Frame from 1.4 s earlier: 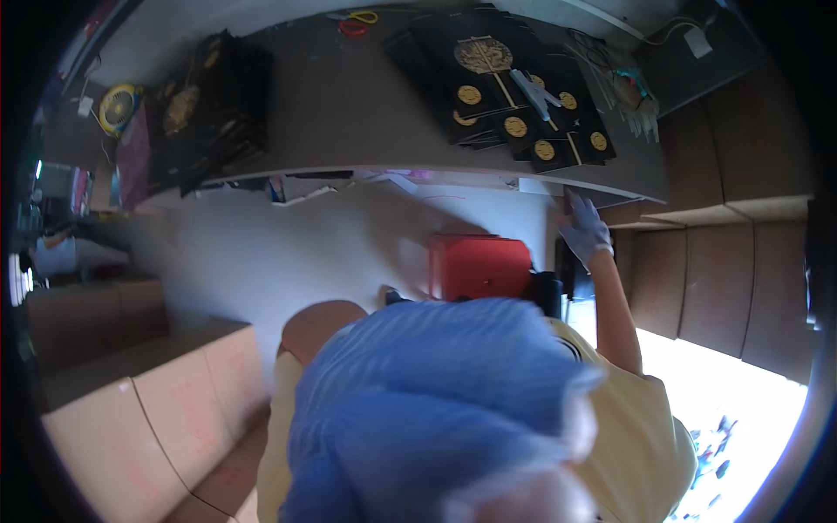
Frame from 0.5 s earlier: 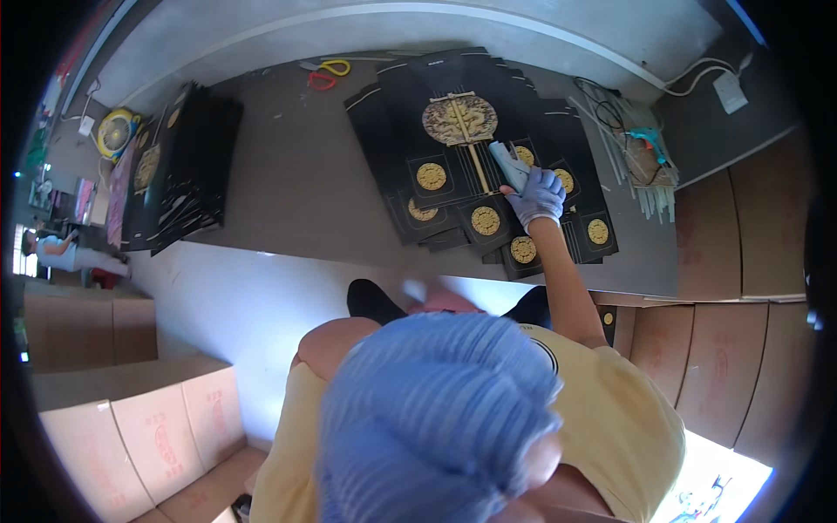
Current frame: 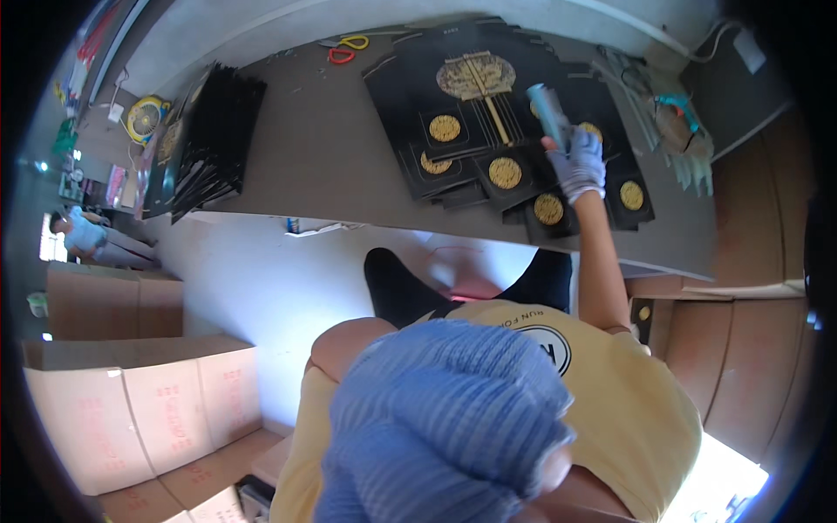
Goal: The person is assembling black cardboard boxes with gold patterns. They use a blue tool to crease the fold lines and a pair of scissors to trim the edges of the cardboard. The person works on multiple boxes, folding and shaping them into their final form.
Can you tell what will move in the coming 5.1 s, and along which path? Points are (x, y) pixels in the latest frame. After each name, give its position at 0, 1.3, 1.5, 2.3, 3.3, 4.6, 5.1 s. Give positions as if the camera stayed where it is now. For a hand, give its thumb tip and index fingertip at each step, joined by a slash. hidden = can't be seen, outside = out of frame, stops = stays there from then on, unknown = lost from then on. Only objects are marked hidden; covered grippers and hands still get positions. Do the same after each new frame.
light blue plier stapler: (553, 120) (601, 278) (590, 271) (569, 266) (562, 257) (613, 252) (577, 254)
black cardboard sheet with gold patterns: (476, 89) (500, 170) (503, 167) (515, 177) (508, 160) stops
left hand: (503, 496)/(515, 451) (526, 198)/(537, 171) (526, 197)/(537, 171) (554, 198)/(561, 164) (555, 159)/(541, 130) (541, 176)/(526, 126) (544, 173)/(523, 127)
right hand: (544, 145)/(572, 132) (577, 300)/(578, 289) (565, 296)/(568, 287) (555, 300)/(556, 294) (565, 277)/(558, 267) (586, 277)/(590, 269) (560, 280)/(565, 285)

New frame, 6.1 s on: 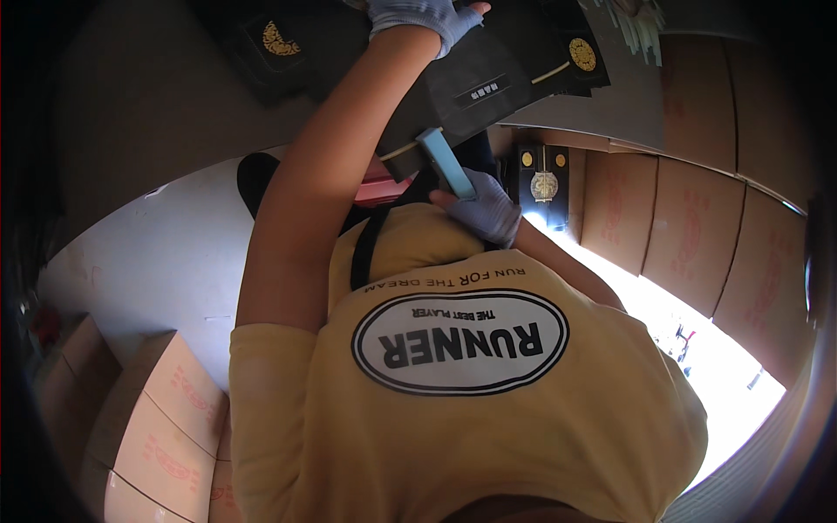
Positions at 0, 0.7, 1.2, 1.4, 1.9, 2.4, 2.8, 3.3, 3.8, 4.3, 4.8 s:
light blue plier stapler: (447, 165) (473, 167) (550, 172) (569, 145) (517, 129) (461, 166) (430, 166) (518, 142) (618, 121) (520, 131) (548, 120)
black cardboard sheet with gold patterns: (438, 39) (125, 114) stops
black cardboard sheet with gold patterns: hidden outside (408, 29) (409, 32) (415, 19) (440, 43) (440, 37) (439, 26) outside outside (424, 7)
left hand: (479, 2)/outside outside (482, 61)/(490, 11) (480, 60)/(489, 10) (475, 63)/(487, 15) (497, 31)/outside (497, 26)/outside (490, 33)/outside (444, 1)/outside (450, 9)/outside (466, 16)/outside
right hand: (433, 200)/(439, 187) (453, 204)/(454, 181) (521, 188)/(521, 173) (541, 164)/(540, 149) (499, 154)/(505, 165) (447, 201)/(450, 182) (423, 198)/(427, 188) (515, 175)/(494, 154) (587, 139)/(590, 121) (495, 161)/(494, 146) (525, 144)/(528, 156)

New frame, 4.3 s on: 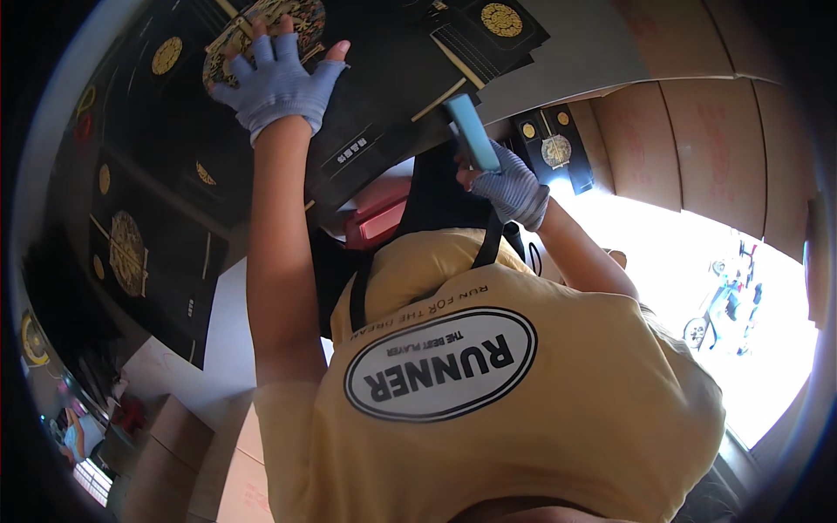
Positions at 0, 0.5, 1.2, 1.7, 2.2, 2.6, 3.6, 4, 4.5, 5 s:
light blue plier stapler: (472, 133) (499, 106) (418, 204) (468, 169) (455, 162) (529, 153) (489, 123) (523, 102) (435, 182) (508, 177)
black cardboard sheet with gold patterns: (285, 68) (307, 74) (337, 110) (234, 133) (140, 262) stops
black cardboard sheet with gold patterns: hidden hidden hidden hidden (282, 17) (330, 62) (333, 73) (351, 75) (360, 81) (359, 53)
left hand: (342, 51)/(280, 18) (358, 51)/(302, 20) (354, 41)/(299, 10) (236, 110)/(211, 84) (189, 87)/(161, 68) (378, 44)/outside (371, 57)/(346, 13) (407, 48)/(367, 13) (407, 29)/outside (408, 22)/outside
right hand: (456, 177)/(454, 159) (483, 143)/(494, 152) (414, 241)/(422, 230) (468, 216)/(463, 183) (442, 214)/(434, 184) (507, 189)/(503, 168) (475, 158)/(482, 158) (512, 135)/(515, 137) (431, 221)/(435, 209) (485, 214)/(470, 186)

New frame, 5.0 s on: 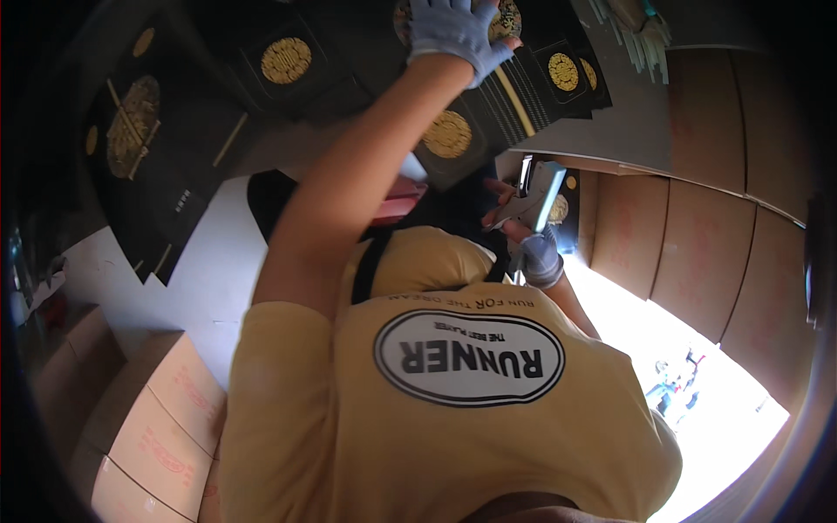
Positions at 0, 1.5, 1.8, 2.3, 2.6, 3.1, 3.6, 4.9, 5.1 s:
light blue plier stapler: (539, 203) (557, 141) (505, 179) (465, 184) (516, 190) (482, 193) (558, 169) (545, 158) (466, 187)
black cardboard sheet with gold patterns: (467, 39) (453, 26) (454, 50) (457, 58) (265, 54) (137, 132) stops
black cardboard sheet with gold patterns: hidden hidden hidden hidden hidden outside (402, 44) (452, 44) (451, 57)
left hand: (514, 38)/outside (479, 50)/(454, 5) (488, 47)/outside (486, 43)/outside (261, 65)/(249, 29) outside (447, 56)/(450, 12) (501, 53)/(499, 8) (503, 50)/(496, 4)
right hand: (507, 226)/(500, 198) (533, 156)/(537, 173) (479, 210)/(483, 196) (448, 220)/(450, 209) (487, 218)/(495, 200) (464, 224)/(474, 200) (530, 194)/(528, 180) (520, 188)/(520, 180) (447, 223)/(452, 209)

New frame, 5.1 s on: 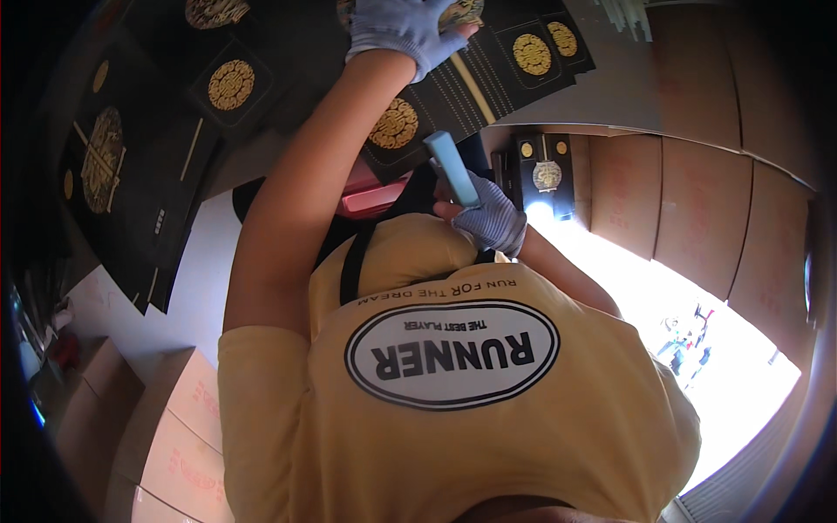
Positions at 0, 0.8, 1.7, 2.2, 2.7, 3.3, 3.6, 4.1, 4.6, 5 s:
light blue plier stapler: (452, 169) (532, 141) (519, 125) (558, 117) (425, 175) (445, 161) (499, 160) (464, 161) (558, 129) (495, 119)
black cardboard sheet with gold patterns: (418, 37) (408, 4) (404, 4) (416, 20) (409, 48) (400, 33) (217, 85) (110, 182) stops
black cardboard sheet with gold patterns: hidden hidden hidden hidden hidden hidden hidden outside (360, 15) (362, 20)
left hand: (473, 22)/outside (441, 6)/outside outside outside outside outside (218, 73)/(215, 45) outside (408, 18)/outside (412, 27)/outside
right hand: (437, 208)/(440, 193) (530, 157)/(501, 136) (497, 155)/(497, 144) (534, 139)/(527, 140) (415, 217)/(420, 209) (431, 203)/(432, 192) (467, 200)/(470, 175) (444, 203)/(444, 175) (532, 152)/(527, 139) (472, 149)/(476, 153)

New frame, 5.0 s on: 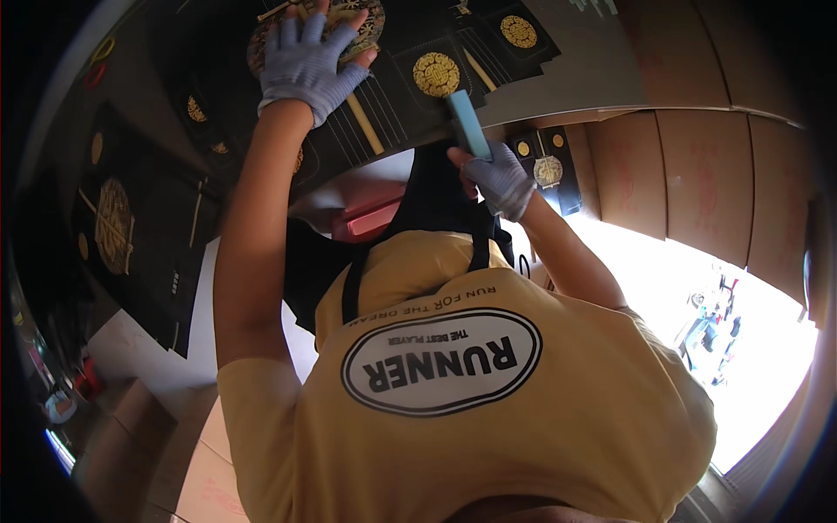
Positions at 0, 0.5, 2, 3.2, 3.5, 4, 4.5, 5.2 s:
light blue plier stapler: (469, 127) (503, 142) (521, 166) (645, 70) stops
black cardboard sheet with gold patterns: (323, 58) (384, 44) (445, 54) outside outside outside outside outside
left hand: (370, 55)/(366, 11) (435, 34)/outside (488, 30)/outside (401, 22)/outside (403, 56)/(426, 15) (442, 62)/(431, 3) outside outside
right hand: (451, 161)/(457, 164) (484, 177)/(483, 165) (514, 196)/(490, 164) (517, 28)/outside (496, 39)/(485, 8) (513, 55)/(510, 19) outside outside

